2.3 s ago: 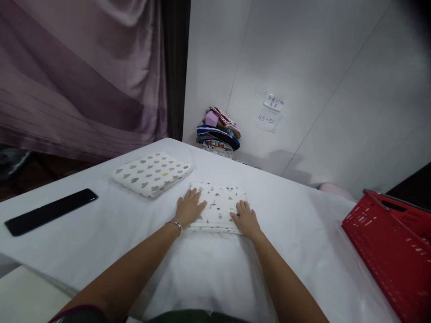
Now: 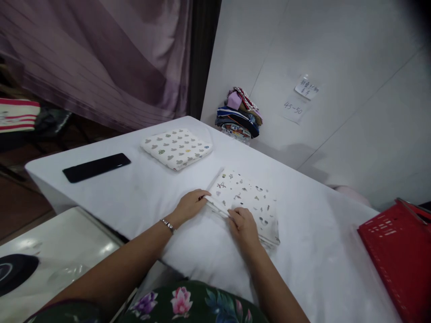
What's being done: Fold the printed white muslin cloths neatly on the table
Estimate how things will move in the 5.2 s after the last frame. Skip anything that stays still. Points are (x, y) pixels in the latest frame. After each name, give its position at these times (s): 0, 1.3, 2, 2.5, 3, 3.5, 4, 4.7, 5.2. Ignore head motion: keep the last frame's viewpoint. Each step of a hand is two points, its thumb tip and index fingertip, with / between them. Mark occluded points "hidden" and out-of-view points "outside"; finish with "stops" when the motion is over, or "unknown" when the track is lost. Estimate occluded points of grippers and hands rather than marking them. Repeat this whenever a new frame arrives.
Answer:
white muslin cloth with small mixed prints: (244, 205) (245, 204) (240, 201) (235, 202) (232, 204) (234, 203) (242, 199) (243, 199) (238, 193)
left hand: (207, 198)/(212, 197) (217, 208)/(220, 208) (215, 208)/(219, 209) (214, 210)/(219, 210) (214, 211)/(217, 210) (213, 213)/(218, 210) (214, 207)/(220, 206) (218, 190)/(213, 181) (212, 176)/(207, 171)
right hand: (230, 218)/(226, 211) (232, 218)/(225, 213) (232, 182)/(235, 174) (220, 169)/(223, 168) (221, 172)/(219, 169) (222, 167)/(219, 167) (230, 188)/(229, 180) (272, 217)/(278, 207) (268, 215)/(270, 208)

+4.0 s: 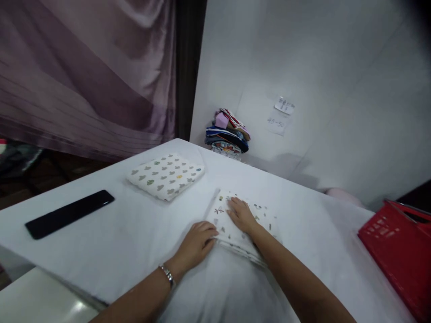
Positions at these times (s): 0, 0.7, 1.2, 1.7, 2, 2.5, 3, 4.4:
white muslin cloth with small mixed prints: (244, 224) (244, 223) (238, 217) (242, 219) (244, 220) (244, 221) (242, 218) (240, 220)
left hand: (215, 240)/(221, 237) (217, 217)/(210, 207) (208, 202)/(202, 196) (261, 256)/(262, 254) (260, 254)/(259, 254) (263, 255)/(263, 258) (264, 262)/(264, 257) (254, 265)/(264, 260)
right hand: (229, 212)/(227, 203) (276, 239)/(280, 226) (273, 238)/(273, 229) (270, 257)/(271, 258) (268, 261)/(269, 267) (268, 260)/(270, 265) (269, 254)/(270, 258) (266, 260)/(265, 265)

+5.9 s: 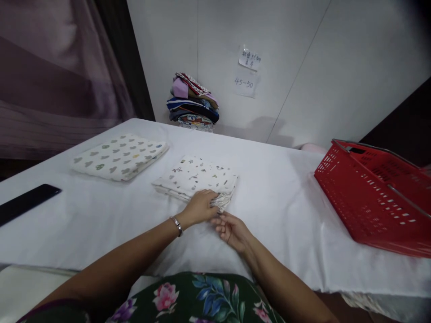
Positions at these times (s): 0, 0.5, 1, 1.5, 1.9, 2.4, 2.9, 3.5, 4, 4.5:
left hand: (215, 207)/(219, 200) (198, 210)/(213, 198) (153, 196)/(170, 180) (154, 192)/(169, 178) (153, 191)/(166, 174) (156, 189)/(159, 171) (157, 186)/(162, 176) (153, 189)/(158, 181) (153, 190)/(157, 181) (154, 186)/(159, 178)
right hand: (220, 218)/(217, 213) (225, 210)/(220, 215) (225, 209)/(230, 204) (223, 221)/(224, 199) (230, 213)/(219, 201) (227, 214)/(215, 207) (230, 208)/(222, 197) (227, 220)/(213, 212) (216, 217)/(209, 207) (229, 204)/(214, 195)

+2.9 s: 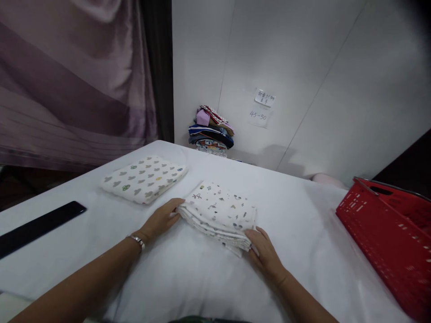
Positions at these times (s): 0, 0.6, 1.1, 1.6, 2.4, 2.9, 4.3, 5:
white muslin cloth with small mixed prints: (219, 213) (216, 217) (216, 217) (218, 212) (219, 233) stops
left hand: (178, 213)/(184, 201) (174, 215)/(179, 207) (174, 217)/(178, 207) (178, 213)/(182, 204) (201, 194)/(198, 199) (202, 196)/(196, 197) (202, 198)/(196, 192) (210, 210)/(206, 198)
right hand: (253, 247)/(246, 234) (248, 262)/(234, 251) (236, 257)/(229, 243) (253, 243)/(237, 230) (257, 207)/(254, 189) (258, 209)/(260, 216) (250, 215)/(251, 202) (243, 220)/(246, 207)

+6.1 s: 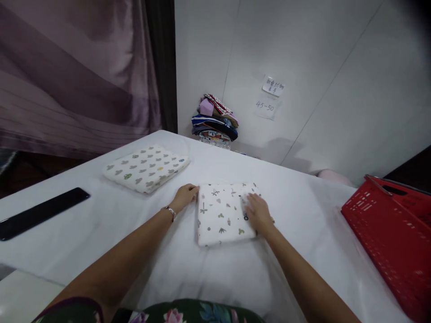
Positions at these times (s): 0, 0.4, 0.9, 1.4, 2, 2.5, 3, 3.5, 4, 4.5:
white muslin cloth with small mixed prints: (230, 213) (232, 212) (227, 211) (228, 213) (226, 214) (226, 213) (227, 212) (230, 211) (243, 220) (243, 224)
left hand: (199, 187)/(198, 191) (202, 189)/(200, 188) (218, 204)/(217, 192) unknown
right hand: (246, 208)/(245, 198) (226, 230)/(224, 217) (248, 218)/(250, 206) (257, 189)/(257, 188) (253, 185)/(256, 184) (253, 182)/(253, 185) (242, 200)/(243, 192) (270, 222)/(276, 213) (275, 202)/(277, 195) (236, 216)/(236, 202)

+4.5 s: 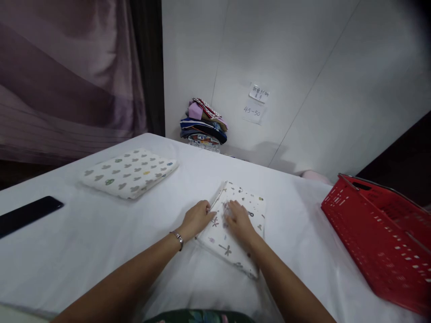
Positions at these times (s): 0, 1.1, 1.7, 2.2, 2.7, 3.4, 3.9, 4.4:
left hand: (213, 213)/(209, 213) (212, 211)/(208, 215) (212, 212)/(207, 216) (211, 212)/(207, 216) (211, 212)/(206, 216) (219, 199)/(215, 203) (218, 198)/(213, 201) (220, 201)/(215, 206)
right hand: (226, 218)/(226, 204) (218, 212)/(218, 198) (219, 207)/(219, 195) (222, 200)/(223, 189) (221, 214)/(221, 201) (240, 237)/(241, 223) (250, 233)/(252, 218) unknown

